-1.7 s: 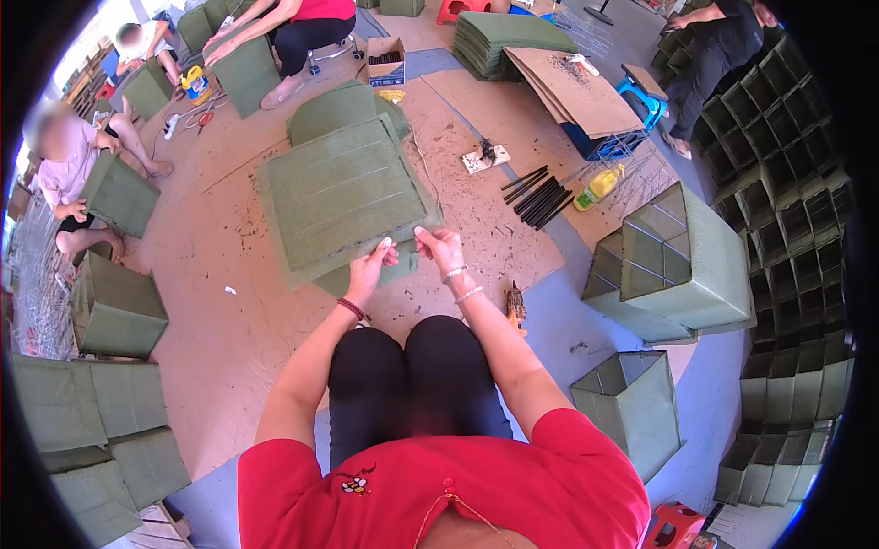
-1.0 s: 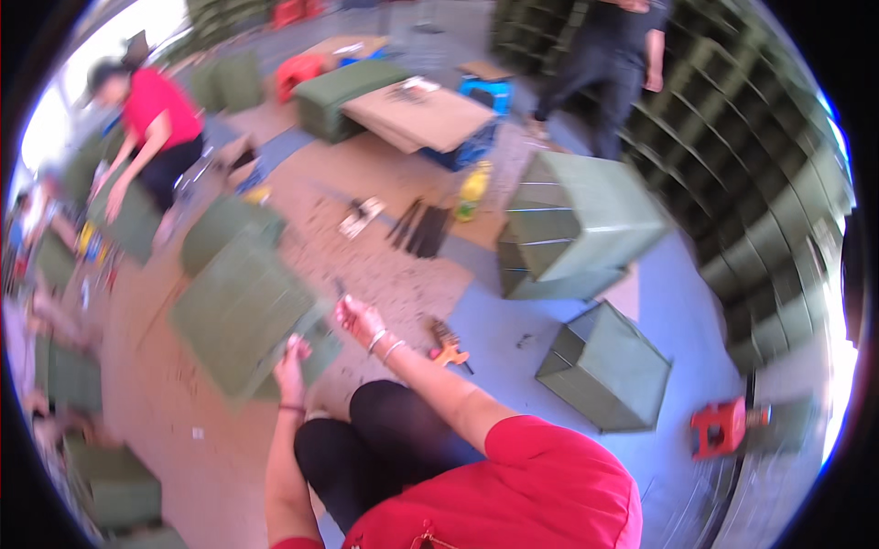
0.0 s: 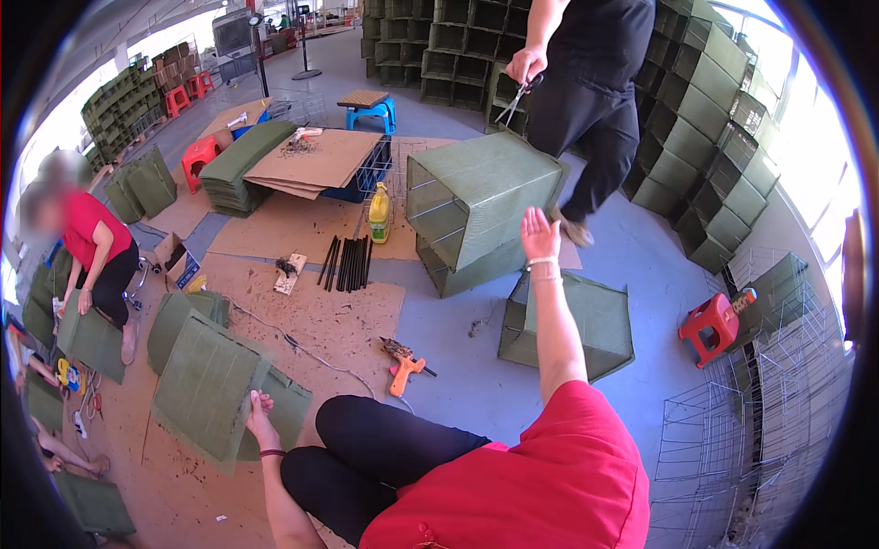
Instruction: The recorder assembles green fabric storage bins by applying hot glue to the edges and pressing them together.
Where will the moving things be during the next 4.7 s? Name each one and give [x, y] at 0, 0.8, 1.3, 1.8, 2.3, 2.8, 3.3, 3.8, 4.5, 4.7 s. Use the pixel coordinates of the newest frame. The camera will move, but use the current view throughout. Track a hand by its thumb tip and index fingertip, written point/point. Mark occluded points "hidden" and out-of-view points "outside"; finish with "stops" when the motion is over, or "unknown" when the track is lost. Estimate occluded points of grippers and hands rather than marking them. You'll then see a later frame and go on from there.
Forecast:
black-handled scissors: [519, 96] [533, 135] [453, 256] [406, 343] [394, 351] [353, 330] [326, 358] [329, 450] [376, 398] [378, 401]
left hand: [252, 393]/[260, 391] [252, 393]/[261, 390] [252, 394]/[260, 391] [250, 398]/[258, 396] [251, 398]/[258, 395] [253, 396]/[262, 395] [316, 405]/[315, 384] [319, 455]/[327, 445] [336, 422]/[351, 424] [346, 427]/[353, 426]
right hand: [562, 220]/[536, 209] [557, 115]/[518, 115] [478, 229]/[443, 220] [412, 328]/[401, 328] [414, 340]/[403, 339] [384, 328]/[360, 327] [350, 371]/[329, 359] [366, 453]/[340, 446] [387, 427]/[350, 430] [381, 453]/[335, 435]

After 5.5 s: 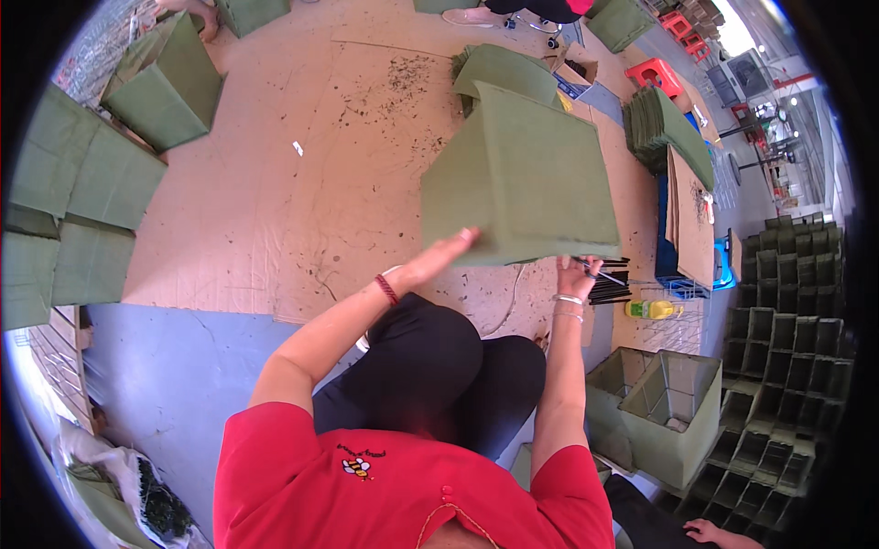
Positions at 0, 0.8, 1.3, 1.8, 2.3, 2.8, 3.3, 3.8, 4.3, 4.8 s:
green fabric bin with untrimmed panel: [519, 178] [529, 206] stops
black-handled scissors: [588, 268] [546, 343] [533, 276] [498, 220] [496, 220] [519, 274] [582, 382] [589, 424] [555, 500] [558, 501]
left hand: [466, 234]/[472, 228] [453, 205]/[460, 207] [443, 234]/[450, 237] [447, 238]/[451, 246] [447, 245]/[451, 251] [342, 259]/[334, 255] [394, 203]/[403, 201] [370, 241]/[379, 248] [354, 244]/[367, 250] [331, 168]/[343, 171]
right hand: [602, 262]/[592, 256] [548, 342]/[543, 332] [546, 280]/[522, 282] [495, 215]/[502, 250] [487, 223]/[496, 242] [518, 297]/[507, 297] [570, 385]/[569, 368] [563, 422]/[573, 417] [549, 494]/[551, 503] [547, 506]/[548, 506]

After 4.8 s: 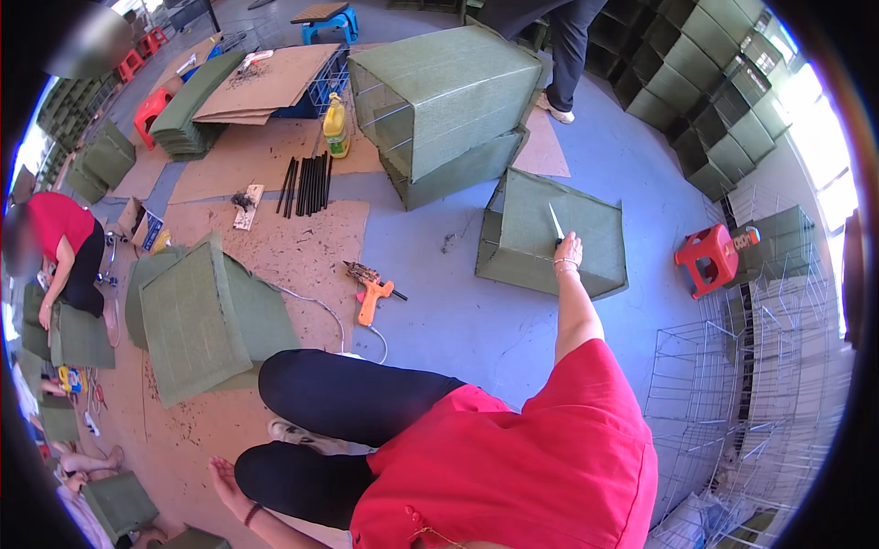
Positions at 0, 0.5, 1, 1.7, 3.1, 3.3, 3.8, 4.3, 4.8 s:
green fabric bin with wire frame: [442, 99] [442, 99] [442, 99] [442, 99] [461, 88] [470, 87] [476, 88] [471, 91] [474, 106]
left hand: [209, 467]/[213, 457] [168, 420]/[176, 414] [186, 399]/[190, 387] [253, 414]/[257, 404] [321, 196]/[328, 196] [343, 139]/[347, 140] [409, 67]/[410, 58] [400, 83]/[405, 81] [404, 110]/[398, 108]
right hand: [567, 241]/[568, 239] [552, 229]/[557, 225] [256, 298]/[261, 292] [447, 179]/[447, 178] [471, 111]/[497, 91] [516, 89]/[527, 72] [524, 84]/[534, 74] [516, 111]/[536, 90] [508, 154]/[532, 132]

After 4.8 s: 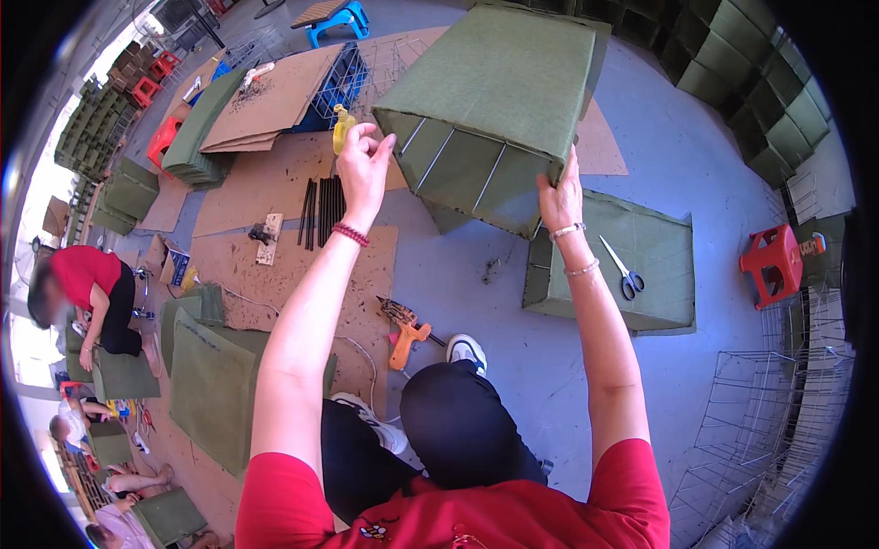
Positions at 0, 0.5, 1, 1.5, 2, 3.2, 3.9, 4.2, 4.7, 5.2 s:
black-handled scissors: [622, 269] [622, 269] [622, 269] [624, 268] [624, 282] [535, 196] [435, 148] [424, 136] [428, 149] [438, 133]
green fabric bin with wire frame: [492, 113] [495, 115] [512, 121] stops
left hand: [395, 137]/[388, 135] [409, 135]/[418, 139] [411, 140]/[419, 135] [426, 151]/[443, 147] [431, 169]/[442, 169] [431, 176]/[436, 182] [426, 179]/[442, 177] [428, 177]/[445, 174] [418, 183]/[435, 177] [439, 199]/[455, 193]
right hand: [545, 178]/[574, 142] [540, 182]/[567, 149] [624, 244]/[647, 227] [627, 285]/[635, 273] [626, 297]/[625, 276] [533, 204]/[550, 209] [435, 162]/[492, 162] [428, 151]/[479, 143] [442, 167]/[487, 149] [447, 151]/[488, 139]

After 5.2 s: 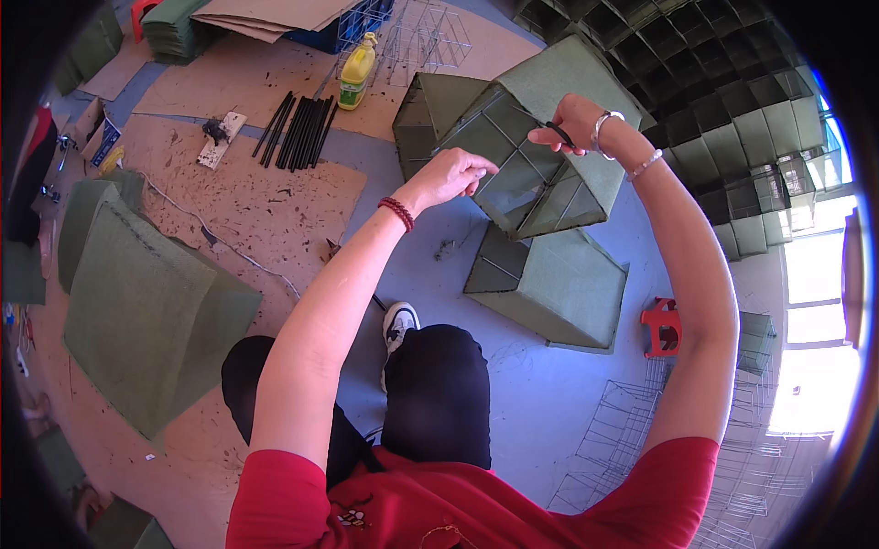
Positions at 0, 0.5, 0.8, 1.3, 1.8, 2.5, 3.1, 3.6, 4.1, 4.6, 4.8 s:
black-handled scissors: [552, 128] [520, 206] [498, 172] [478, 145] [506, 200] [495, 274] [479, 219] [490, 298] [500, 257] [488, 267] [492, 314]
left hand: [484, 172]/[495, 172] [455, 215]/[463, 220] [482, 222]/[490, 227] [495, 219]/[504, 225] [408, 284]/[416, 285] [456, 215]/[456, 216] [449, 216]/[450, 224] [483, 224]/[481, 221] [478, 223]/[478, 231] [403, 246]/[396, 247] [485, 227]/[485, 228]
right hand: [529, 139]/[567, 151] [502, 204]/[526, 218] [480, 184]/[511, 166] [474, 160]/[497, 143] [493, 208]/[496, 216] [489, 286]/[472, 281] [474, 224]/[455, 228] [493, 314]/[463, 305] [497, 261]/[477, 257] [474, 273]/[468, 271] [481, 325]/[471, 314]

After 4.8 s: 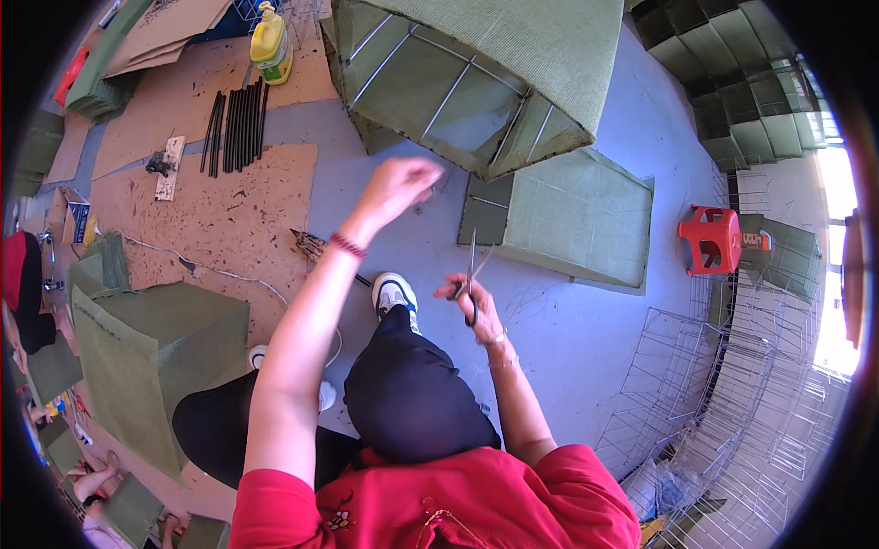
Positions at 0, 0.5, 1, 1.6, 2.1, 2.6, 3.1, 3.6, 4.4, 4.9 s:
black-handled scissors: [468, 281] [493, 295] [384, 335] [486, 358] [459, 353] [487, 298] [564, 210] stops
left hand: [434, 177]/[437, 176] [371, 155]/[381, 149] [150, 503]/[148, 493] [225, 448]/[233, 448] [155, 458]/[159, 454] [203, 452]/[208, 446] [226, 471]/[230, 464] [208, 442]/[204, 433] [189, 435]/[190, 429] [204, 443]/[200, 435]
right hand: [459, 297]/[450, 280] [488, 302]/[472, 287] [394, 321]/[372, 284] [488, 328]/[474, 301] [452, 323]/[444, 307] [466, 310]/[486, 286] [548, 217]/[569, 214] [466, 238]/[471, 232] [331, 322]/[336, 319] [454, 130]/[470, 112]

